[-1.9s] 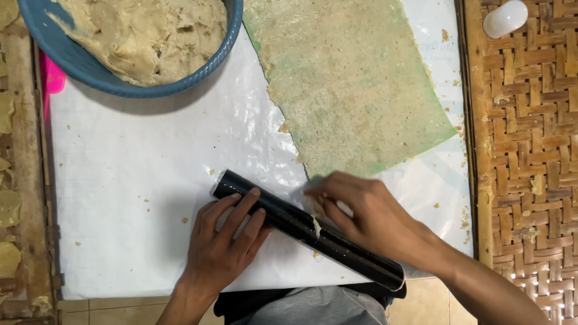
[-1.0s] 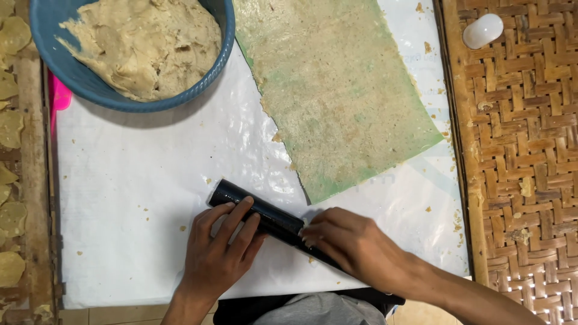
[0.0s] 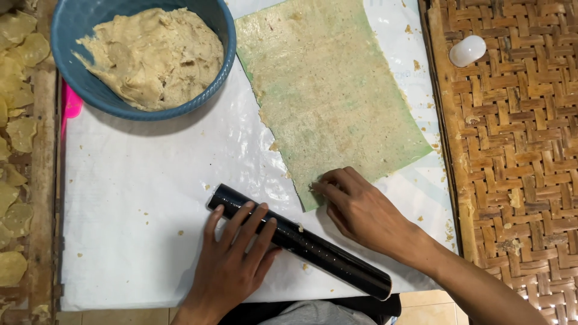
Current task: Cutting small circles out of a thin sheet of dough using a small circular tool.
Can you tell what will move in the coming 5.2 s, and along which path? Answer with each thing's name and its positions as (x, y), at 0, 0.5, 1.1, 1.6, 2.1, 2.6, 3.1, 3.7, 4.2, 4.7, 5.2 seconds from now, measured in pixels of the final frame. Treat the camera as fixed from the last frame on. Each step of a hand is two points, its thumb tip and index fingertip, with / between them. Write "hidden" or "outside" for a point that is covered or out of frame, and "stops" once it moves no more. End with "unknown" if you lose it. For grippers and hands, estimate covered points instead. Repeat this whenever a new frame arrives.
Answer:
black rolling pin: (300, 242) (302, 241) (302, 242) (305, 241) (308, 188) (310, 172) (320, 219) (242, 230) (77, 206) (95, 177) (95, 177)
green sheet spread with thin dough: (327, 97) (327, 97) (327, 97) (327, 97) (327, 97) (327, 97) (327, 97) (331, 99) (323, 108) (346, 116) (369, 185)
left hand: (280, 251)/(272, 221) (292, 250)/(282, 210) (289, 247)/(285, 211) (295, 250)/(297, 217) (311, 204)/(298, 171) (315, 195)/(297, 149) (331, 273)/(310, 241) (232, 269)/(210, 246) (134, 223)/(95, 224) (293, 193)/(293, 208) (301, 212)/(282, 225)
right hand: (328, 206)/(315, 187) (328, 212)/(318, 198) (329, 191)/(325, 185) (332, 192)/(328, 185) (362, 169)/(368, 132) (337, 160)/(340, 115) (360, 267)/(366, 217) (444, 142)/(428, 137) (432, 150)/(410, 149) (442, 178)/(424, 184) (507, 232)/(504, 234)

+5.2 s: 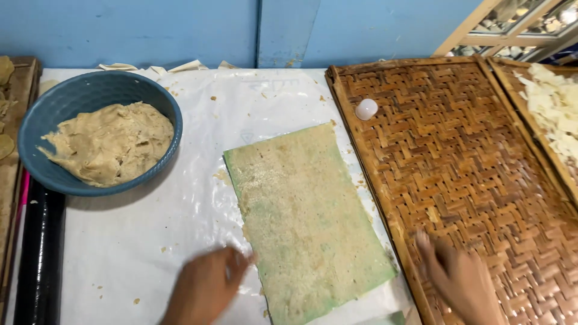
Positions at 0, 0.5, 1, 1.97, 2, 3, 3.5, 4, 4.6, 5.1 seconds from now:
small translucent white round cutter: (366, 109) (365, 106) (255, 173) (241, 175) (240, 175) (261, 164) (276, 152) (279, 156) stops
left hand: (251, 261)/(234, 278) (220, 173)/(228, 148) (210, 174)/(222, 162) (216, 172)/(225, 164) (216, 172)/(225, 164) (214, 170)/(224, 162) (216, 166)/(217, 166) (216, 163)/(215, 169) (219, 163)/(217, 169) (220, 168)/(217, 173)
right hand: (423, 243)/(427, 247) (355, 109)/(367, 101) (252, 186)/(253, 158) (240, 182)/(249, 164) (239, 181)/(249, 165) (258, 171)/(265, 155) (270, 159)/(276, 141) (279, 164)/(278, 142) (276, 164)/(279, 146) (275, 164)/(279, 148)

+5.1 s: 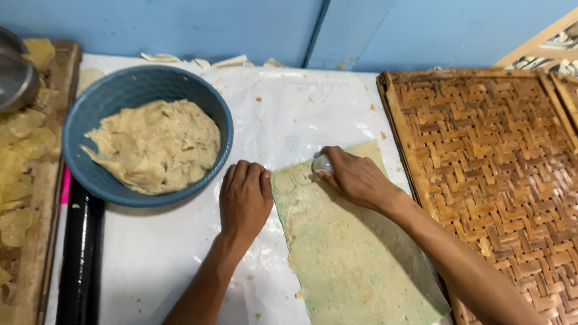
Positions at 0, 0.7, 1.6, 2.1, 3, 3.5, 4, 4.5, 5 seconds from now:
small translucent white round cutter: (322, 165) (336, 159) (363, 150) (351, 149) (373, 147) (368, 147) (352, 168) (285, 199) (281, 201)
right hand: (321, 173)/(324, 155) (336, 167)/(338, 150) (360, 157)/(366, 138) (348, 155)/(355, 143) (373, 153)/(375, 136) (367, 152)/(371, 141) (345, 181)/(351, 153) (289, 213)/(288, 187) (285, 212)/(287, 189)

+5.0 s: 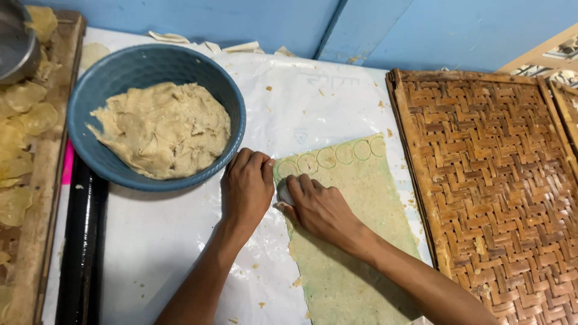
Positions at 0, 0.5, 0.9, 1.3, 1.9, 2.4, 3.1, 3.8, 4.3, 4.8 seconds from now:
small translucent white round cutter: (285, 193) (316, 187) (305, 184) (305, 186) (336, 179) (325, 177) (359, 171) (343, 172) (346, 173) (360, 164)
right hand: (289, 204)/(292, 181) (316, 197)/(319, 173) (304, 192)/(310, 171) (306, 197)/(309, 175) (335, 188)/(339, 167) (322, 186)/(331, 169) (354, 177)/(363, 159) (340, 178)/(349, 165) (342, 182)/(347, 168) (359, 172)/(363, 154)

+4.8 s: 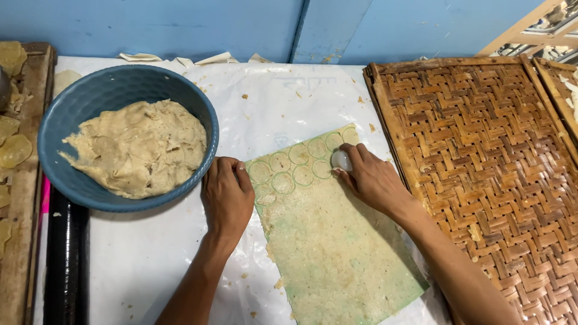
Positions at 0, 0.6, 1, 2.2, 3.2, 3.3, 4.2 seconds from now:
small translucent white round cutter: (340, 161) (336, 161) (364, 161) (350, 173) (266, 214) (265, 214) (287, 201)
right hand: (341, 169)/(343, 150) (336, 169)/(339, 155) (364, 166)/(367, 149) (340, 184)/(349, 164) (266, 226)/(271, 200) (266, 225)/(270, 200) (283, 210)/(295, 191)

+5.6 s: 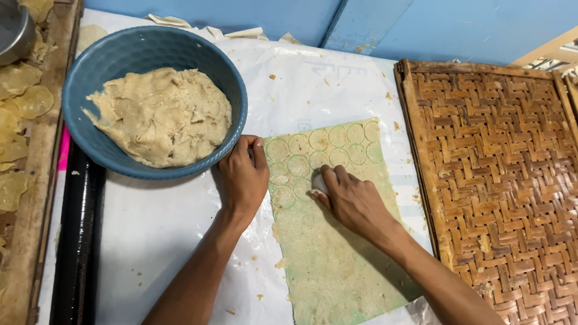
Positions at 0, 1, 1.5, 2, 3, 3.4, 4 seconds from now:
small translucent white round cutter: (320, 182) (344, 174) (339, 172) (367, 173) (368, 164) (383, 167) (379, 166)
right hand: (320, 191)/(325, 171) (344, 182)/(346, 164) (338, 178)/(344, 163) (365, 182)/(372, 162) (363, 174)/(367, 158) (381, 176)/(388, 156) (377, 173)/(384, 161)

